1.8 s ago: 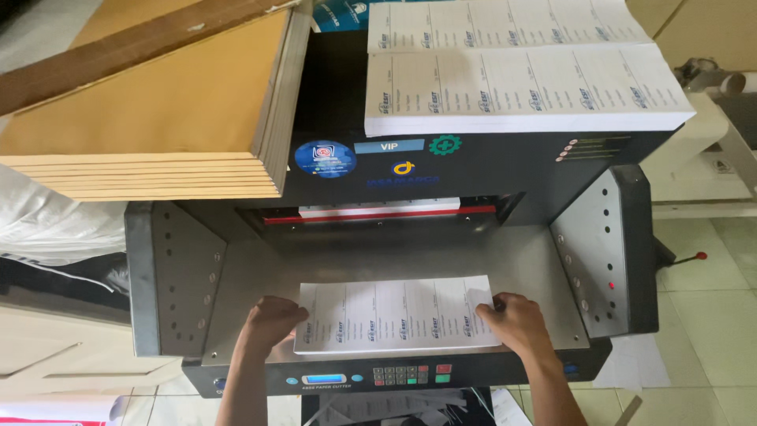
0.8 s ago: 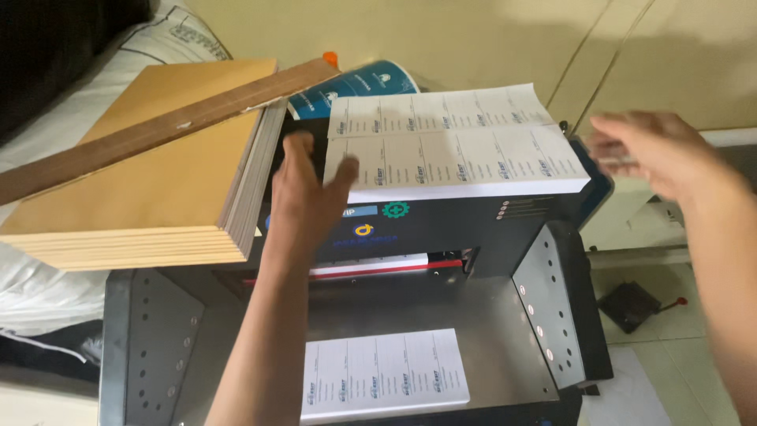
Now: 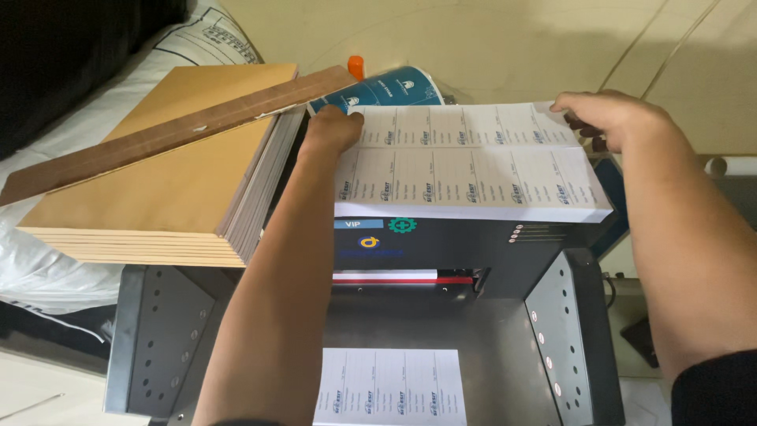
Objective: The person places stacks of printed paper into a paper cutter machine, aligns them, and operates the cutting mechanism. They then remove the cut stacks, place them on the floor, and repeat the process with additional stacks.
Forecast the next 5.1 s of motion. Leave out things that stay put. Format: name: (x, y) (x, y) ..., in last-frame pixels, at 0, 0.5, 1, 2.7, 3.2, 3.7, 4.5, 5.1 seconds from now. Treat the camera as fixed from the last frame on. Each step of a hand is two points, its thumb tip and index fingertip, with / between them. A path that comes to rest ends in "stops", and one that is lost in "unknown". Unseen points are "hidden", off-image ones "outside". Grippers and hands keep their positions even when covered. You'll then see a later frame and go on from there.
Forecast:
stack of printed paper strips: (452, 125) (457, 125) (458, 123) (745, 375) outside outside outside outside
left hand: (358, 122)/(344, 128) (366, 117)/(358, 119) (362, 118)/(351, 113) (528, 281)/(525, 248) outside outside outside outside
right hand: (553, 113)/(552, 132) (535, 113)/(553, 130) (546, 116)/(555, 123) unknown

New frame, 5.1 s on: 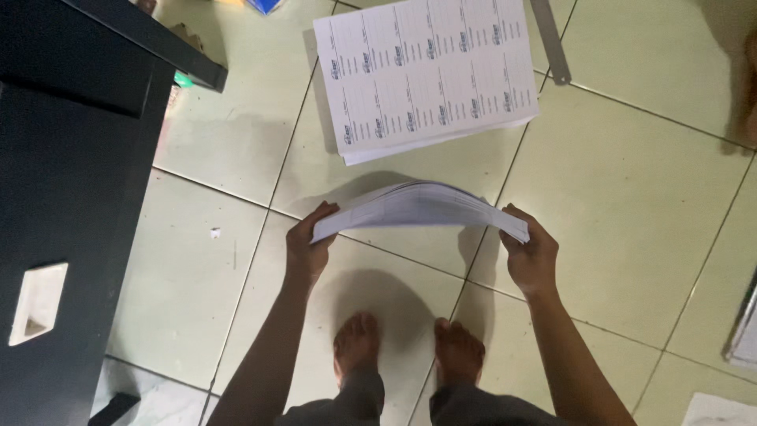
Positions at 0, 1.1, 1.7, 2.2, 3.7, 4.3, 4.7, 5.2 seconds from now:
stack of printed paper strips: (420, 205) (418, 212) (410, 189) (407, 190) (408, 178) stops
left hand: (339, 237)/(339, 212) (347, 238)/(340, 214) (331, 202)/(324, 186) (340, 199)/(320, 192) unknown
right hand: (502, 239)/(508, 215) (500, 248)/(506, 225) (488, 196)/(495, 185) (485, 199)/(498, 192) unknown

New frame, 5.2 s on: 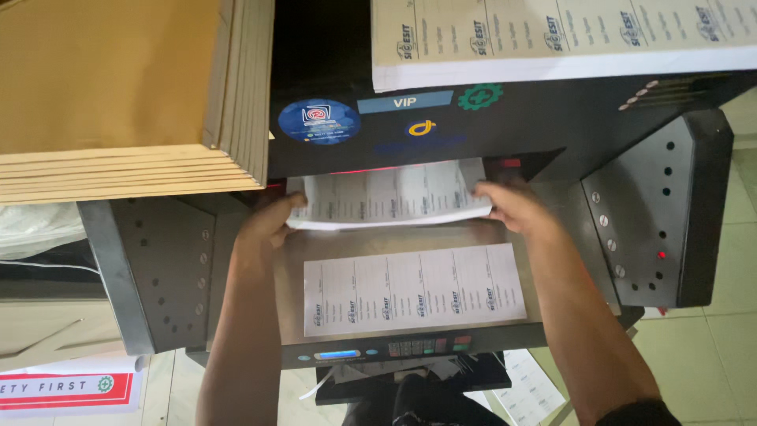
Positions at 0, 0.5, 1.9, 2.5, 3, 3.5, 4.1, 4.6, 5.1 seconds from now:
stack of printed paper strips: (388, 196) (391, 205) outside outside (504, 415) (487, 401) (487, 404) stops
left hand: (314, 201)/(299, 196) (311, 247)/(295, 220) outside outside/(490, 424) (470, 386)/(467, 375) (458, 372)/(453, 355) (463, 375)/(457, 361) (452, 382)/(460, 367) (449, 377)/(461, 358)
right hand: (475, 197)/(481, 186) (484, 230)/(495, 210) unknown

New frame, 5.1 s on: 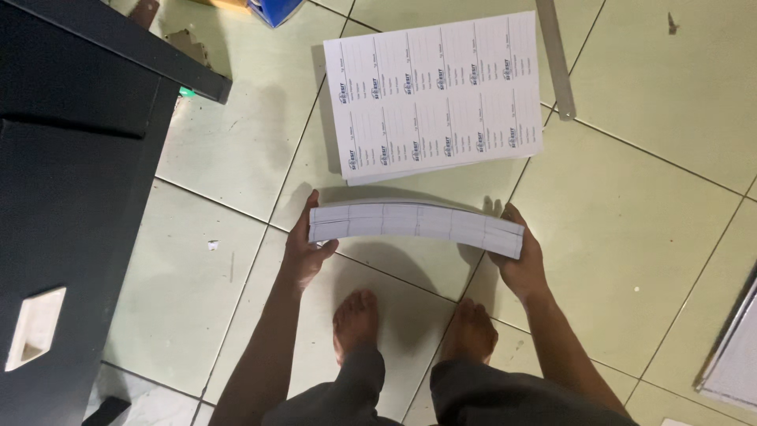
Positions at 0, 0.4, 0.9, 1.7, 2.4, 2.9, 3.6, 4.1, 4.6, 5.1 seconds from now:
stack of printed paper strips: (416, 212) (417, 211) (415, 207) (400, 226) (404, 209) (404, 211) (407, 193) (404, 221) (404, 224) (417, 229)
stack of printed paper strips: (416, 227) (417, 226) (415, 223) (399, 222) (404, 223) (404, 225) (407, 224) (404, 217) (404, 222) (416, 225)
left hand: (340, 250)/(317, 200) (342, 246)/(317, 195) (337, 243)/(328, 203) (336, 229)/(330, 205) (335, 250)/(318, 201) (332, 249)/(305, 194) (319, 251)/(316, 219) (331, 232)/(317, 225) (332, 234)/(318, 229) (324, 233)/(299, 244)
right hand: (490, 258)/(507, 211) (494, 255)/(507, 211) (492, 253)/(502, 217) (461, 234)/(471, 219) (475, 263)/(495, 211) (481, 257)/(502, 210) (494, 248)/(496, 223) (479, 231)/(490, 224) (480, 230)/(492, 224) (585, 212)/(579, 221)

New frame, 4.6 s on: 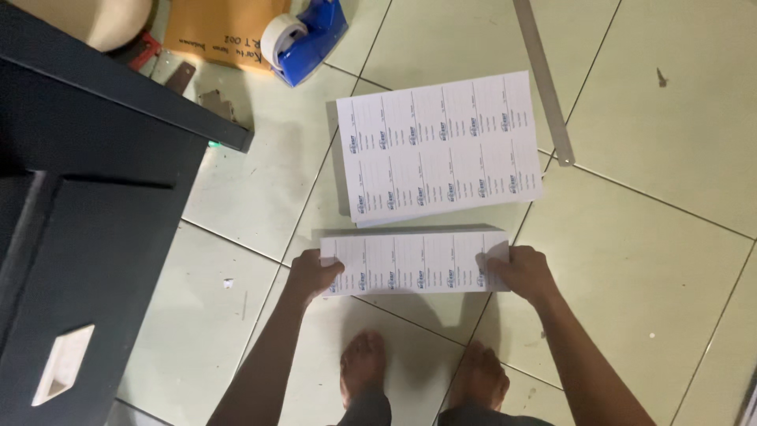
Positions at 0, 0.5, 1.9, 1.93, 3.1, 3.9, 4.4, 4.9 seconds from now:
left hand: (345, 273)/(331, 268) (337, 274)/(313, 283) unknown
right hand: (489, 270)/(501, 263) (589, 256)/(586, 264) unknown

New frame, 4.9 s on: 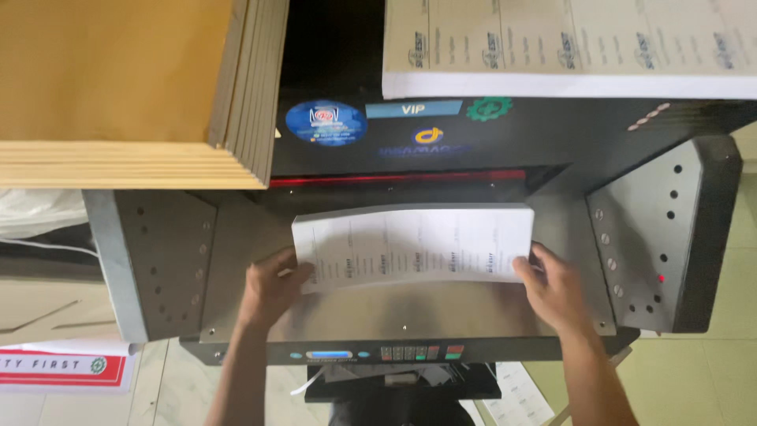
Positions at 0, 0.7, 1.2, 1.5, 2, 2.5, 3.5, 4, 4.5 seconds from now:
stack of printed paper strips: (414, 244) (393, 176) stops
left hand: (315, 274)/(309, 269) (313, 168)/(297, 175) (317, 177)/(303, 175) (320, 177)/(304, 173) (314, 161)/(284, 163) (317, 166)/(300, 155) (310, 187)/(293, 184) (308, 192)/(300, 167) (258, 287)/(257, 262)
right hand: (516, 263)/(524, 258) (484, 172)/(496, 173) (492, 138)/(506, 146) (465, 189)/(491, 178) (465, 178)/(487, 168) (471, 179)/(486, 176) (484, 190)/(492, 171) (488, 192)/(493, 178) (538, 290)/(538, 290)

